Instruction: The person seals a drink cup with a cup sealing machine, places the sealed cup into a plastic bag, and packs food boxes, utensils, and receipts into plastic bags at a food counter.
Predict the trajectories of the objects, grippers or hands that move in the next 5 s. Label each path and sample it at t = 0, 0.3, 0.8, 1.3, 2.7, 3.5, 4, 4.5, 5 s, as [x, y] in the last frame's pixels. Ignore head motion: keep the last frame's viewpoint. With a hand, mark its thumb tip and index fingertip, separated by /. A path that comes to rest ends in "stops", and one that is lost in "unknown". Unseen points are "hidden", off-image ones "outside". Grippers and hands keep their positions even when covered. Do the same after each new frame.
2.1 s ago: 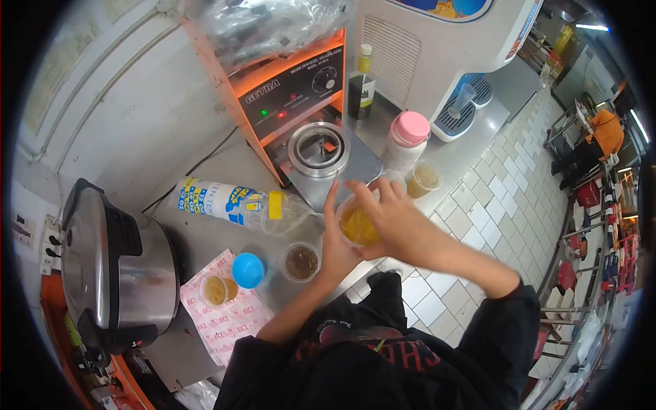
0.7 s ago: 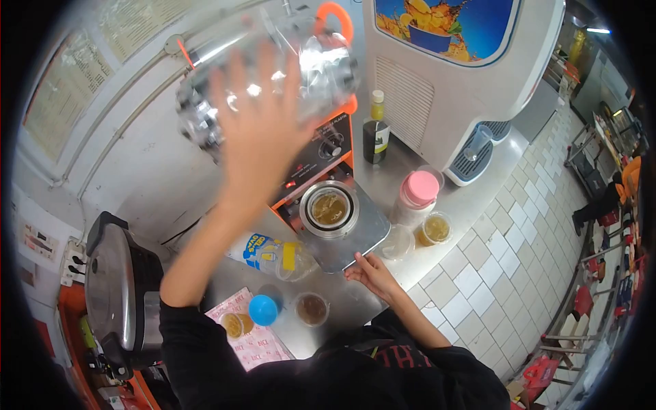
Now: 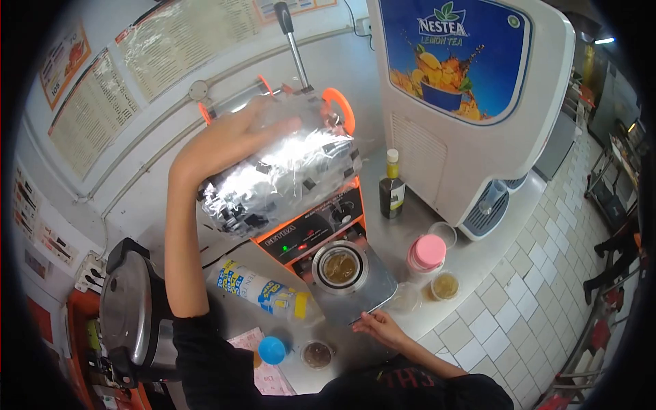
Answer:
clear plastic cup of tea: [339, 268] [328, 252] hidden hidden hidden hidden hidden hidden hidden
metal sliding tray of the cup sealer: [350, 282] [339, 268] [325, 250] stops
sealer lever with black grip: [286, 23] [286, 23] [286, 23] [283, 23] [441, 197] [439, 198] [435, 198] [291, 14] [282, 56]
left hand: [294, 124]/[278, 101] [318, 177]/[282, 113] [328, 214]/[296, 126] [282, 137]/[263, 99] [282, 132]/[268, 108] [276, 134]/[264, 108] [276, 138]/[260, 104] [210, 150]/[200, 122] [259, 315]/[260, 314]
right hand: [365, 314]/[359, 321] [354, 296]/[350, 304] [332, 274]/[342, 272] [255, 10]/[269, 9] [486, 205]/[463, 239] [488, 193]/[470, 228] [491, 194]/[466, 230] outside [334, 274]/[333, 270]

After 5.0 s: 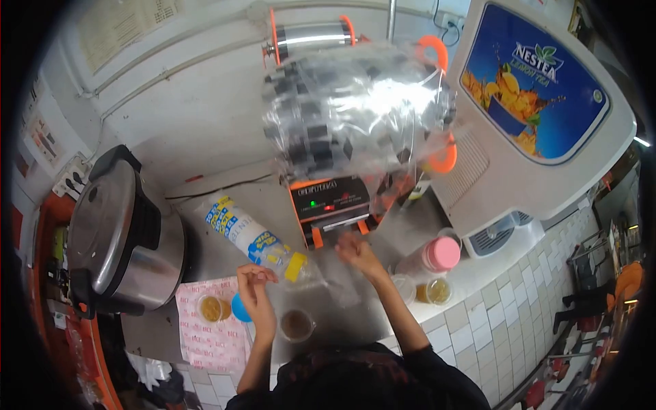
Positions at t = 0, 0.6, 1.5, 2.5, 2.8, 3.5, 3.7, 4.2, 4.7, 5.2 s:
clear plastic cup of tea: hidden [355, 240] [358, 243] [541, 407] outside hidden hidden hidden hidden hidden
metal sliding tray of the cup sealer: [339, 222] [359, 258] [363, 269] hidden hidden hidden hidden hidden hidden hidden
left hand: [261, 273]/[262, 271] [324, 273]/[326, 269] [370, 266]/[345, 216] [531, 409]/[557, 395] unknown
right hand: [341, 245]/[340, 241] [368, 299]/[371, 289] [364, 266]/[354, 257] outside/[555, 405] unknown

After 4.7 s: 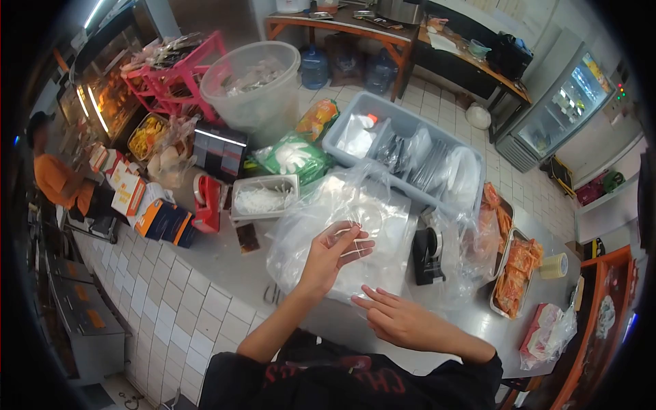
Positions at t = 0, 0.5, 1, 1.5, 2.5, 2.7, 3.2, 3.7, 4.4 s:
small clear plastic bag: [367, 264] [327, 332] [350, 351] [351, 356] [363, 361] [363, 362] [370, 346] [357, 339] [362, 346]
left hand: [355, 232]/[360, 225] [316, 309]/[314, 303] [344, 361]/[351, 353] [348, 369]/[347, 359] [337, 357]/[342, 354] [357, 363]/[360, 364] [341, 337]/[340, 332] [335, 349]/[336, 331] [344, 357]/[357, 341]
right hand: [374, 324]/[370, 312] [339, 369]/[344, 365] [354, 349]/[352, 342] [351, 360]/[356, 362] [353, 361]/[354, 359] [344, 351]/[348, 353] [382, 348]/[389, 346] [369, 340]/[376, 339] [370, 343]/[374, 321]

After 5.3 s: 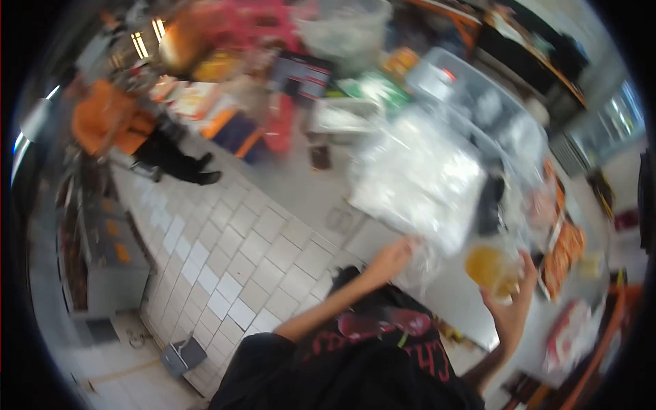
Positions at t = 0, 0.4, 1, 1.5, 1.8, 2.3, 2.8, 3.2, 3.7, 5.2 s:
clear plastic cup of tea: [491, 269] [429, 264] [430, 261] [425, 265] [427, 265] [445, 267] [432, 279] [430, 279] [426, 277] [510, 288]
small clear plastic bag: [418, 269] [403, 265] [410, 267] [408, 264] [414, 265] [433, 267] [428, 277] [434, 275] [432, 273] [513, 286]
left hand: [412, 248]/[417, 241] [401, 242]/[411, 246] [407, 258]/[406, 244] [399, 241]/[402, 235] [415, 251]/[416, 239] [461, 285]/[476, 248] [452, 263]/[449, 258] [450, 268]/[447, 264] [428, 282]/[438, 276] [422, 110]/[437, 106]
right hand: [484, 291]/[521, 251] [423, 279]/[444, 239] [420, 270]/[448, 238] [444, 279]/[451, 266] [455, 281]/[456, 277] [493, 292]/[492, 281] [471, 264]/[474, 259] [450, 270]/[463, 258] [452, 271]/[448, 265] [490, 192]/[496, 176]

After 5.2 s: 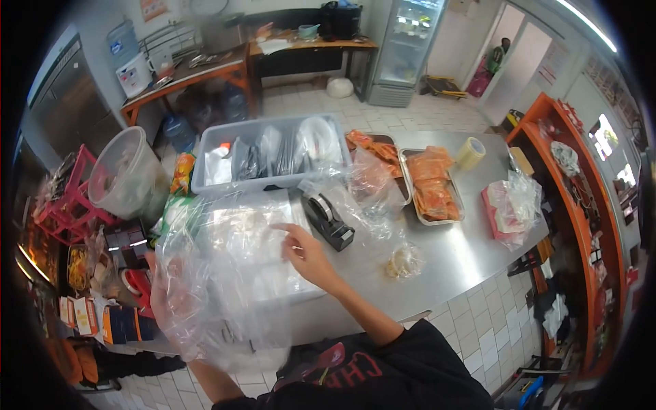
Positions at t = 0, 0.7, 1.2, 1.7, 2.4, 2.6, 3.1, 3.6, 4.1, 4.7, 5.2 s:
large clear plastic carrier bag: [220, 282] [302, 250] [267, 273] stops
white and orange burger box: [85, 315] [85, 315] [83, 317] [94, 286] [270, 236] stops
printed paper receipt: [102, 316] [102, 316] [102, 316] [98, 319] [92, 316] [88, 317] [97, 296] [168, 274] [220, 235] [131, 264] [131, 264]
left hand: [167, 264]/[175, 248] [113, 349]/[115, 344] [78, 328]/[76, 322] [84, 319]/[83, 313] [89, 313]/[86, 313] [86, 316]/[82, 314] [83, 287]/[91, 262] [148, 218]/[174, 212] [187, 374]/[194, 364] [102, 340]/[94, 319] [113, 341]/[100, 326]
right hand: [282, 246]/[278, 229] [206, 281]/[201, 275] [91, 336]/[78, 309] [93, 305]/[86, 276] [157, 272]/[154, 254] [128, 303]/[123, 290] [133, 332]/[132, 320] [206, 315]/[212, 309] [263, 249]/[273, 228] [136, 301]/[140, 299] [105, 333]/[109, 324]

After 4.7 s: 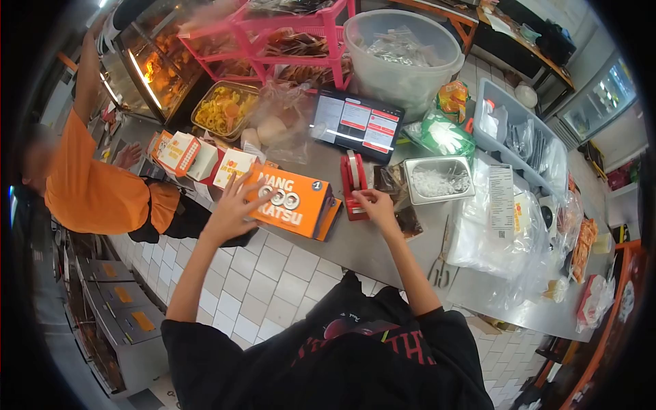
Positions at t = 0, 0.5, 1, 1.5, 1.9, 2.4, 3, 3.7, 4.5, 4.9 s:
orange and navy Mang Katsu box: [284, 200] [284, 201] [280, 198] [417, 203] [492, 233] stops
orange and navy Mang Katsu box: [324, 213] [324, 213] [324, 213] [324, 213] [294, 199] [296, 201] [294, 199] [449, 183] [524, 239] [518, 243]
orange and navy Mang Katsu box: [333, 218] [333, 218] [333, 218] [333, 218] [333, 218] [333, 218] [333, 218] [303, 210] stops
left hand: [260, 223]/[277, 195] [295, 236]/[289, 209] [274, 235]/[273, 206] [262, 231]/[268, 204] [284, 228]/[296, 202] [303, 230]/[297, 201] [293, 229]/[303, 208] [289, 236]/[287, 212] [310, 233]/[309, 212] [308, 232]/[308, 213]
right hand: [357, 197]/[360, 197] [313, 230]/[326, 218] [302, 239]/[292, 214] [409, 241]/[442, 198] [466, 217]/[484, 205] [369, 228]/[373, 228] [326, 229]/[338, 227] [440, 215]/[467, 164] [508, 231]/[544, 216] [404, 210]/[405, 202]

